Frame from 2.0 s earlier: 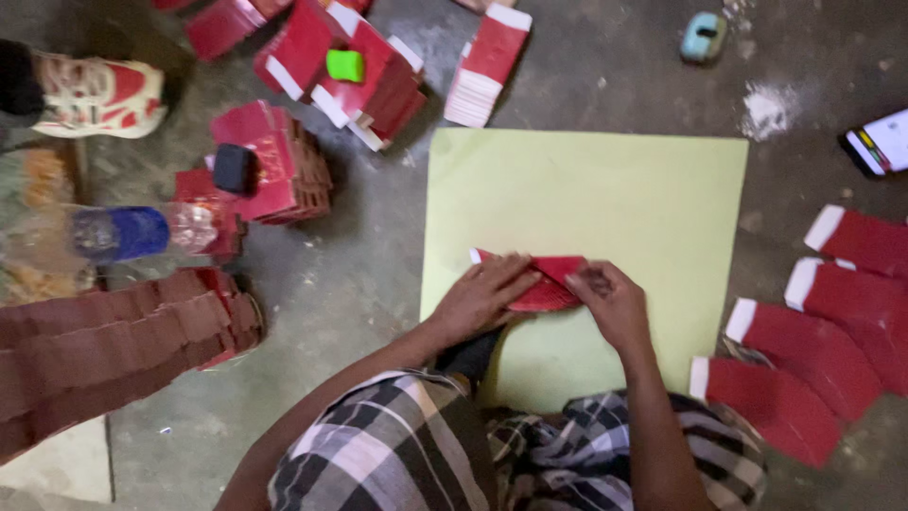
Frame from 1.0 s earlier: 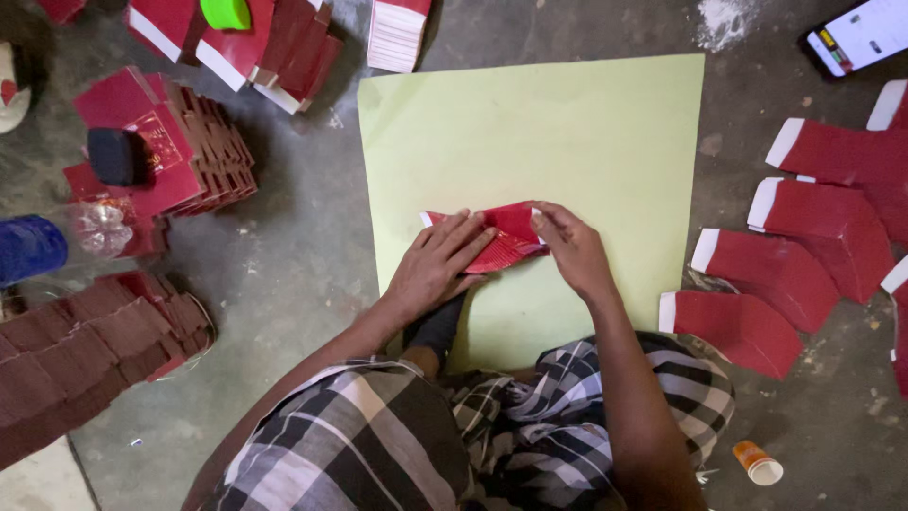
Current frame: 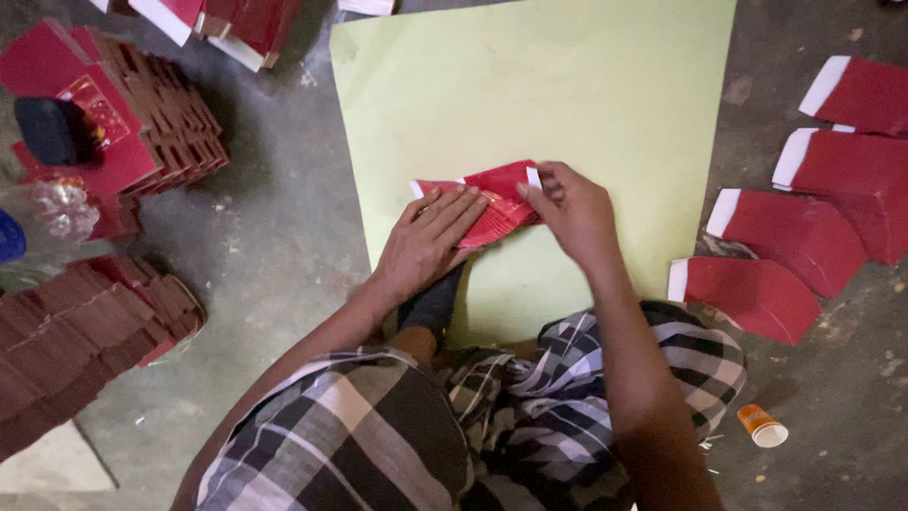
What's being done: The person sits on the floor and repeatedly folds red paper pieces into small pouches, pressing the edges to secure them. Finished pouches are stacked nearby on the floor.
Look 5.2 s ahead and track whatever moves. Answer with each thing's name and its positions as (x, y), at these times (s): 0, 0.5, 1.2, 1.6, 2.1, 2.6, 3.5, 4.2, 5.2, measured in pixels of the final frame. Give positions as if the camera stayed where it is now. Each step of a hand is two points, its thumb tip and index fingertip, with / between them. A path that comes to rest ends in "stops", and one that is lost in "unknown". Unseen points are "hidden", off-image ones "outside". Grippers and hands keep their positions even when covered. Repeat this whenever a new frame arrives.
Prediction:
left hand: (481, 250)/(486, 196) (481, 248)/(482, 192) (482, 245)/(481, 189) (477, 244)/(481, 189) (479, 246)/(477, 189) (478, 249)/(474, 190) (472, 245)/(469, 193) (476, 250)/(463, 190) (473, 249)/(459, 186)
right hand: (526, 192)/(538, 177) (535, 191)/(546, 184) (536, 184)/(546, 181) (519, 179)/(525, 163) (518, 185)/(531, 166) (523, 187)/(535, 179) (515, 188)/(528, 171) (516, 187)/(523, 165) (492, 181)/(502, 166)

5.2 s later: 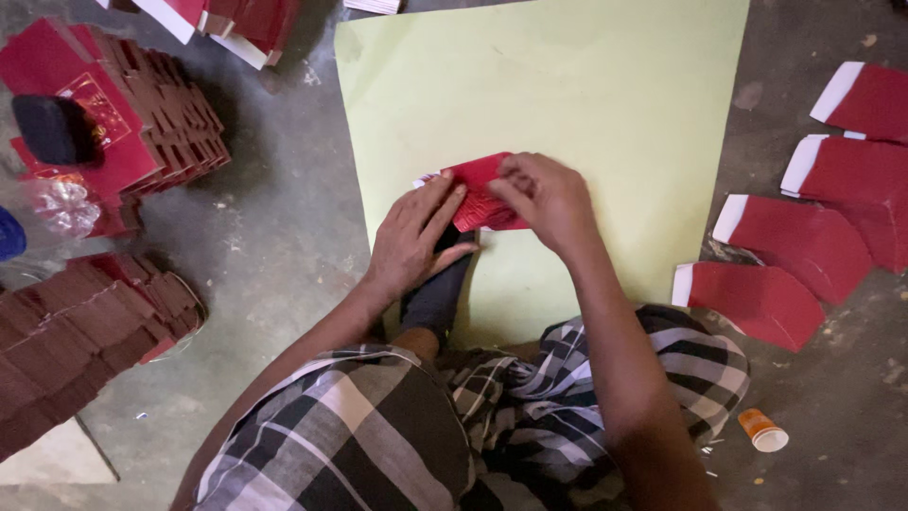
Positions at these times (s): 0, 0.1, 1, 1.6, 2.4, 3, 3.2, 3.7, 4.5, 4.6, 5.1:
bundle of red paper pieces with white tabs: (480, 193) (479, 193) (477, 193) (473, 188) (474, 194) (474, 188) (471, 192) (476, 190) (465, 186) (471, 189) (515, 190)
left hand: (472, 253)/(458, 190) (473, 246)/(459, 190) (470, 250)/(453, 191) (469, 244)/(455, 187) (445, 220)/(446, 191) (448, 221)/(447, 187) (447, 221)/(445, 190) (450, 221)/(443, 187) (448, 217)/(438, 171) (448, 209)/(440, 167) (481, 204)/(481, 160)
right hand: (491, 184)/(502, 169) (494, 180)/(499, 159) (488, 184)/(495, 163) (492, 193)/(493, 183) (501, 186)/(510, 163) (483, 182)/(495, 167) (488, 180)/(497, 165) (483, 179)/(496, 160) (471, 191)/(478, 165) (494, 183)/(496, 157) (451, 207)/(493, 166)

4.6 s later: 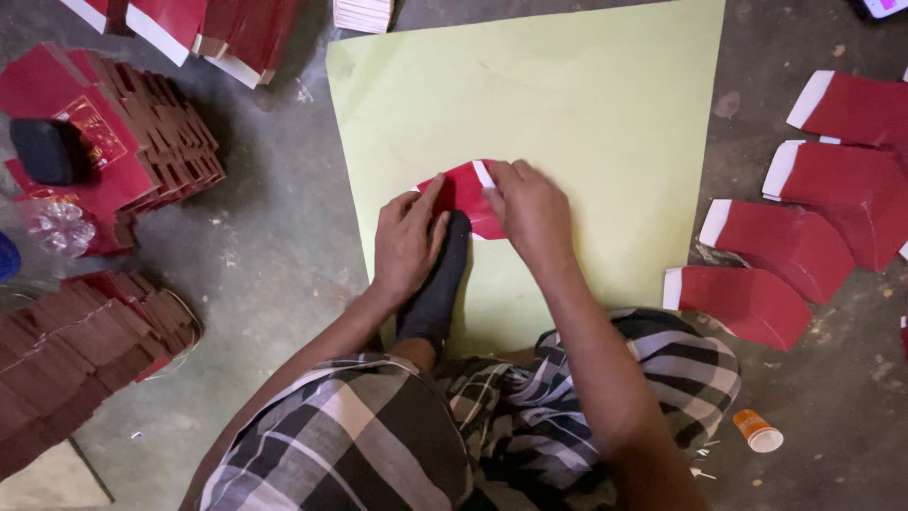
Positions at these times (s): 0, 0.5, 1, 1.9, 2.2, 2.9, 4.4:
bundle of red paper pieces with white tabs: (465, 197) (508, 197) (495, 209) (528, 212) stops
bundle of red paper pieces with white tabs: (363, 14) (363, 14) (363, 14) (363, 14) outside outside (455, 199)
left hand: (444, 218)/(435, 177) (475, 212)/(474, 169) (483, 212)/(473, 165) outside outside outside (431, 212)/(438, 198)
right hand: (487, 191)/(489, 166) (446, 214)/(486, 174) (510, 218)/(529, 244) (588, 178)/(596, 195) (585, 174)/(597, 195) (590, 168)/(605, 194) (453, 228)/(451, 208)

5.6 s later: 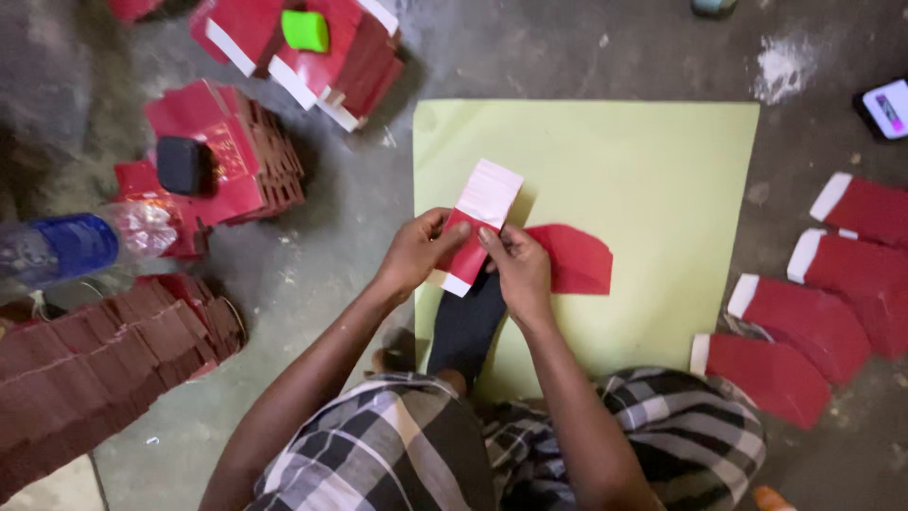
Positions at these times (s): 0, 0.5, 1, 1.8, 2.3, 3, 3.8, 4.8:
bundle of red paper pieces with white tabs: (477, 227) (455, 190) (468, 170) (458, 190) (453, 175) (491, 225) (533, 264) (542, 259)
left hand: (463, 226)/(468, 222) (440, 197)/(427, 190) (445, 201)/(451, 185) (454, 196)/(448, 192) (416, 197)/(407, 187) (475, 215)/(483, 198) (510, 265)/(520, 258) (503, 266)/(515, 255)
right hand: (485, 233)/(479, 233) (459, 224)/(460, 218) (457, 301)/(457, 289) (473, 188)/(475, 195) (469, 165)/(475, 164) (507, 219)/(514, 230) (531, 274)/(528, 269) (529, 269)/(537, 264)

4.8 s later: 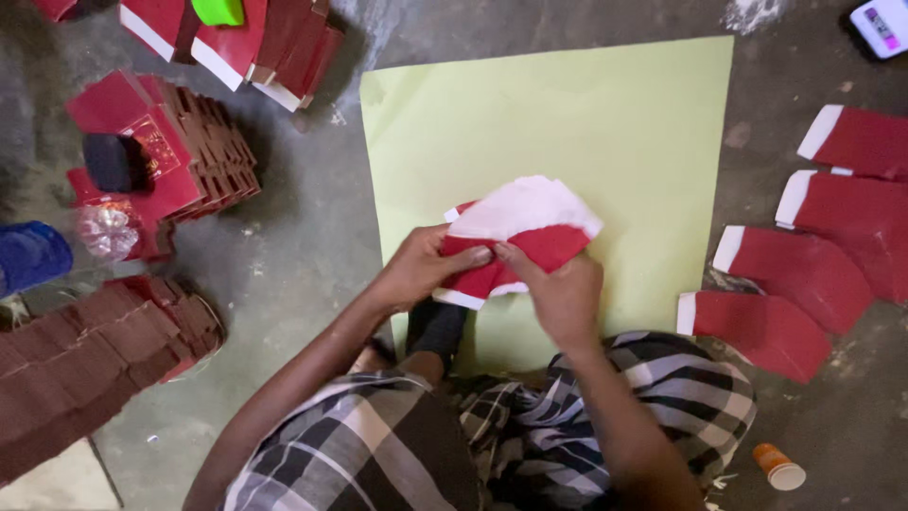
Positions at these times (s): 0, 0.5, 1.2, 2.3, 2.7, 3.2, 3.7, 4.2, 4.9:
bundle of red paper pieces with white tabs: (518, 238) (469, 209) (490, 219) (478, 218) (478, 217) stops
left hand: (478, 249)/(491, 236) (432, 203)/(440, 190) (457, 216)/(457, 193) (465, 266)/(465, 213) (466, 267)/(461, 211) (468, 265)/(465, 212) (471, 263)/(464, 206) (468, 261)/(465, 217) (466, 264)/(459, 210)
right hand: (502, 251)/(513, 244) (522, 236)/(531, 219) (537, 231)/(532, 215) (506, 206)/(515, 189) (511, 206)/(520, 195) (505, 203)/(516, 193) (503, 199)/(509, 185) (496, 206)/(505, 186) (491, 200)/(496, 186)

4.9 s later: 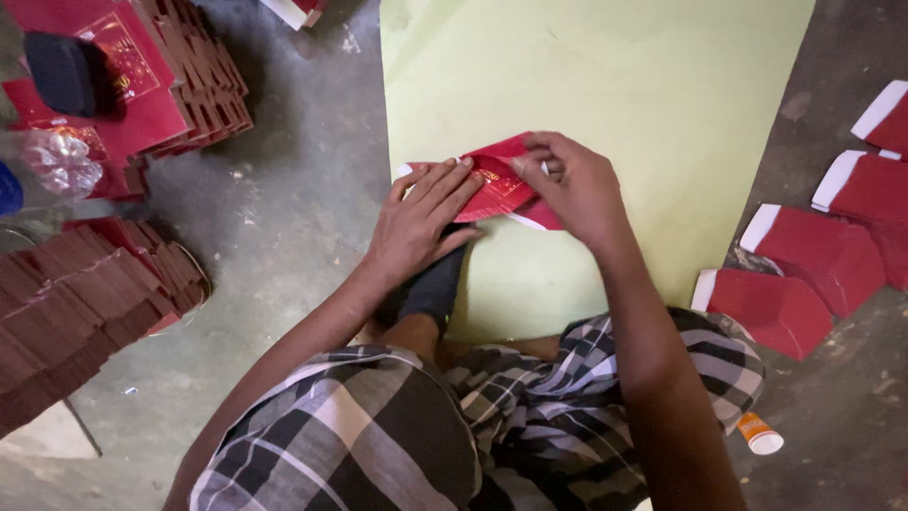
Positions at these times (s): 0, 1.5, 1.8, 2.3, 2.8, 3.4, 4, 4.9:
left hand: (479, 236)/(478, 176) (477, 224)/(473, 179) (477, 224)/(475, 175) (471, 235)/(470, 175) (474, 232)/(473, 174) (475, 233)/(474, 178) (473, 239)/(470, 179) (449, 216)/(466, 179)
right hand: (516, 167)/(521, 151) (525, 164)/(540, 153) (517, 164)/(524, 141) (520, 166)/(531, 148) (517, 168)/(520, 151) (515, 169)/(528, 146) (510, 172)/(526, 151) (507, 165)/(518, 144)

